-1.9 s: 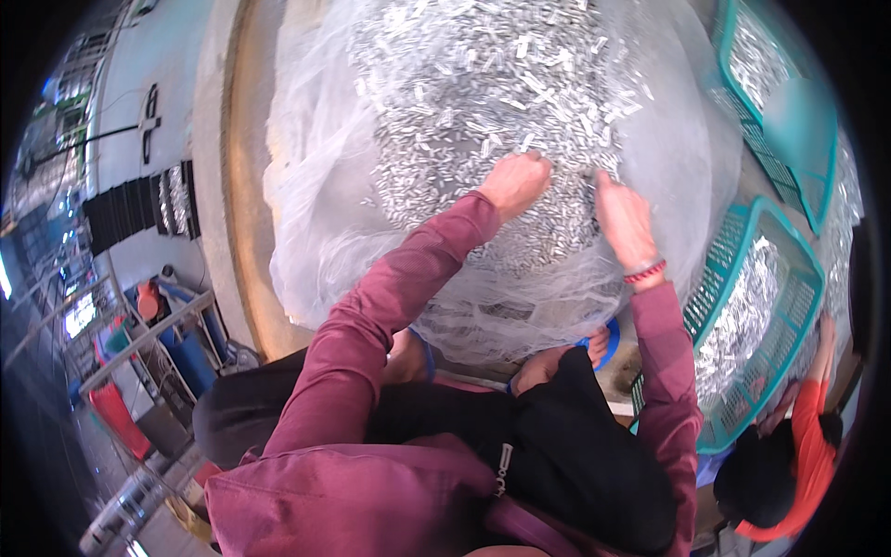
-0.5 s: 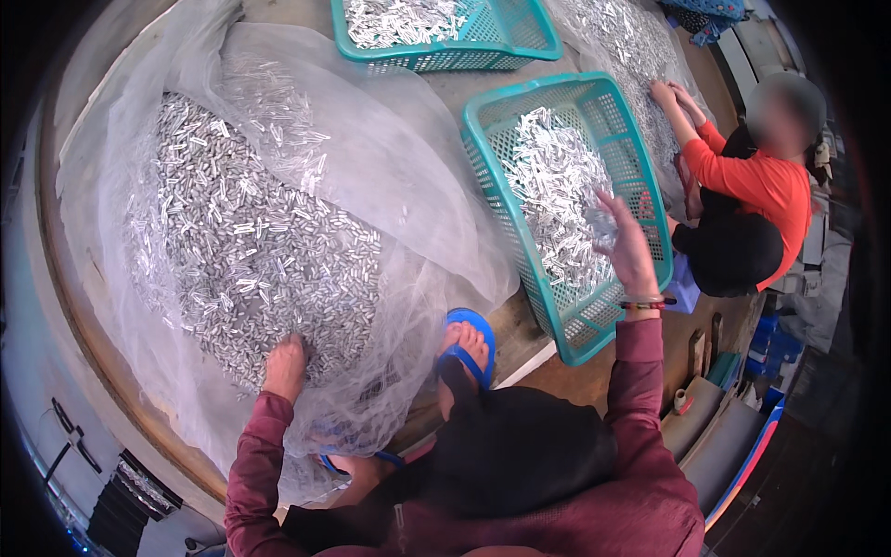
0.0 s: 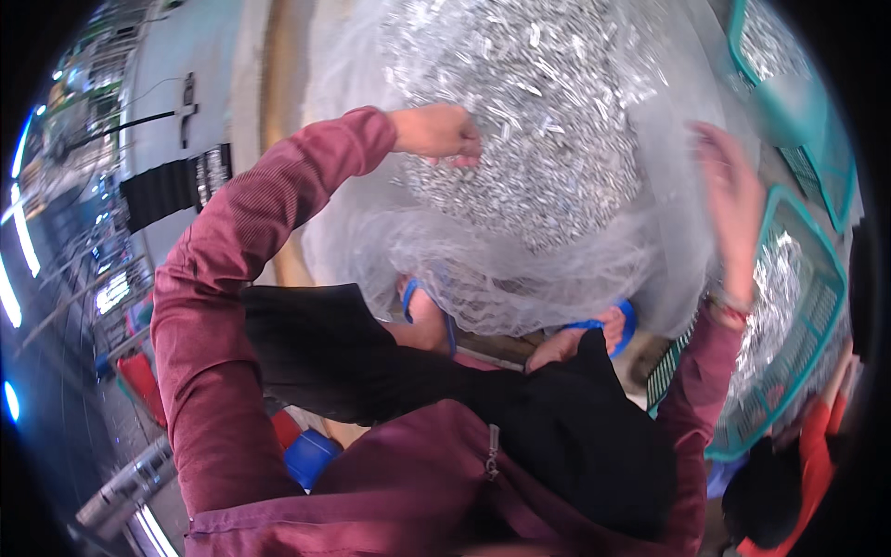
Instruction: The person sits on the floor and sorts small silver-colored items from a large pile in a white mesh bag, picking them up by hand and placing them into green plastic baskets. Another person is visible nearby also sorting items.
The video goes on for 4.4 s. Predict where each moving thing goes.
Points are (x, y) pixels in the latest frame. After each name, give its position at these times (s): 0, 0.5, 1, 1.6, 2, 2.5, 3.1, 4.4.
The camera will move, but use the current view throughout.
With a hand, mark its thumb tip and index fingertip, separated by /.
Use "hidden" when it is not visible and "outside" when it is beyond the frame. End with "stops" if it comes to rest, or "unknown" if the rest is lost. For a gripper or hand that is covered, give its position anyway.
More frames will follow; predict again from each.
handful of small silver pieces: hidden hidden hidden (561, 139) (557, 171) (546, 182) (606, 197) (532, 165)
left hand: (471, 156)/(461, 163) (451, 88)/(465, 84) (500, 132)/(496, 134) (532, 137)/(527, 131) (480, 132)/(486, 134) (508, 113)/(504, 110) (479, 165)/(480, 158) (484, 149)/(488, 147)
right hand: (704, 166)/(701, 143) (535, 176)/(532, 170) (567, 182)/(555, 167) (579, 163)/(565, 150) (552, 168)/(550, 160) (551, 185)/(551, 174) (606, 177)/(603, 188) (526, 164)/(538, 164)

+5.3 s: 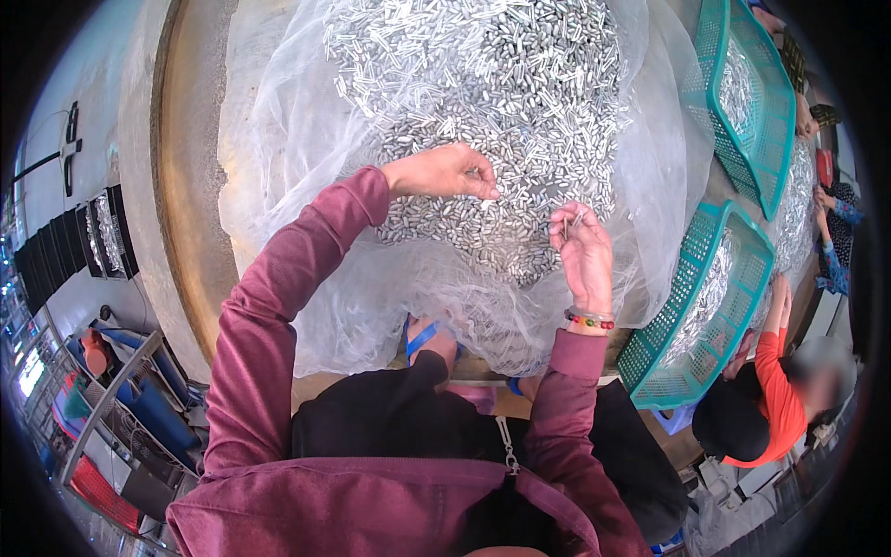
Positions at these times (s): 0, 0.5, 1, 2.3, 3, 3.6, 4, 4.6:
handful of small silver pieces: (568, 227) (554, 199) hidden (583, 213) (506, 188) (552, 196) (490, 206) (555, 203)
left hand: (491, 194)/(483, 186) (530, 178)/(514, 176) (463, 157)/(459, 161) (458, 170)/(467, 164) (461, 146)/(459, 148) (463, 184)/(458, 179) (455, 181)/(468, 171) (487, 191)/(484, 188)
right hand: (571, 216)/(564, 202) (554, 203)/(559, 214) (554, 199)/(555, 199) (600, 210)/(591, 207) (501, 189)/(506, 178) (539, 196)/(549, 187) (488, 218)/(496, 193) (556, 205)/(552, 190)

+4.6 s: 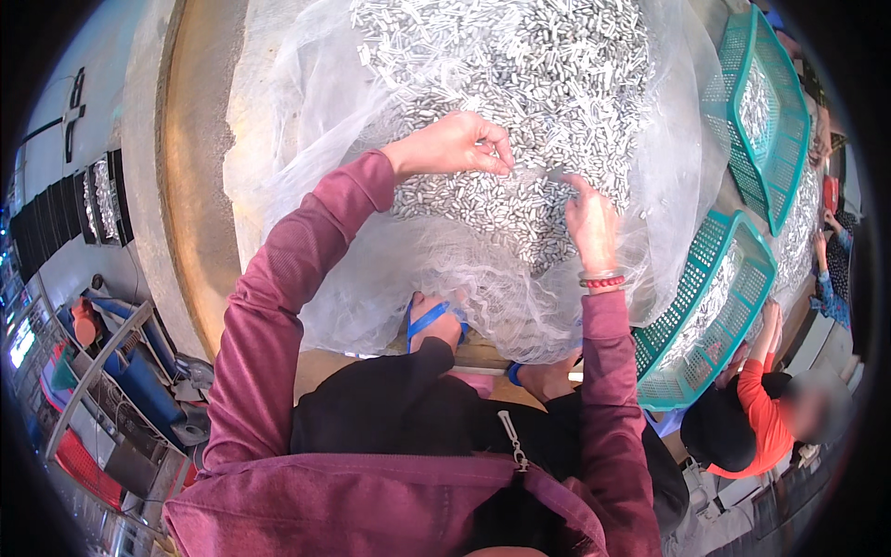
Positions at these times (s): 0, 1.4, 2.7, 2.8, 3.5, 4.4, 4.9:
handful of small silver pieces: (571, 194) (562, 129) hidden hidden (586, 202) (611, 226) (619, 208)
handful of small silver pieces: (490, 149) (485, 132) hidden hidden (502, 145) (515, 151) hidden
left hand: (510, 173)/(505, 170) (498, 135)/(503, 139) (541, 164)/(535, 160) (536, 169)/(530, 159) (532, 118)/(528, 137) (527, 147)/(536, 153) (551, 170)/(545, 169)
right hand: (572, 196)/(568, 181) (559, 133)/(577, 130) (575, 186)/(574, 188) (573, 186)/(575, 190) (575, 175)/(571, 180) (614, 188)/(603, 203) (608, 210)/(602, 191)

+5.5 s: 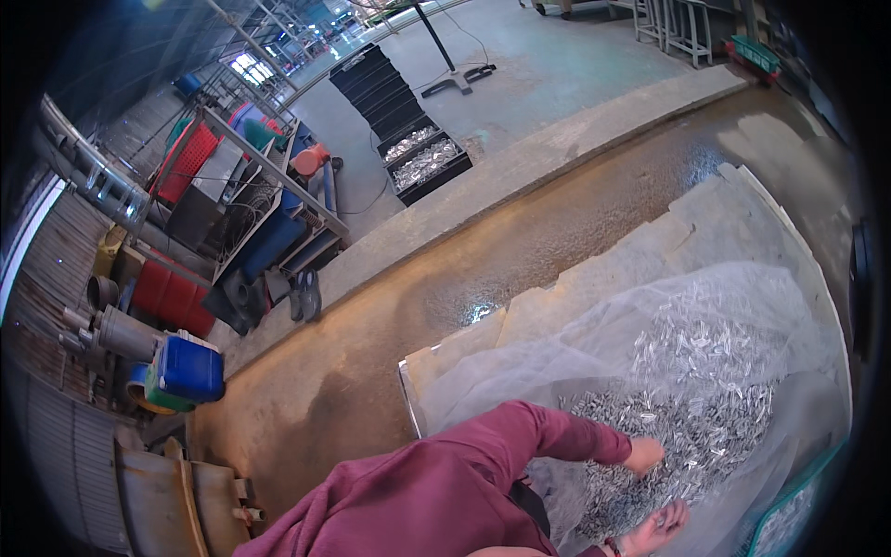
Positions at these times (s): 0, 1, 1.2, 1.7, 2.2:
left hand: (641, 469)/(642, 466) (653, 473)/(662, 483) (648, 470)/(653, 468) (617, 473)/(621, 471) (615, 493)/(626, 480)

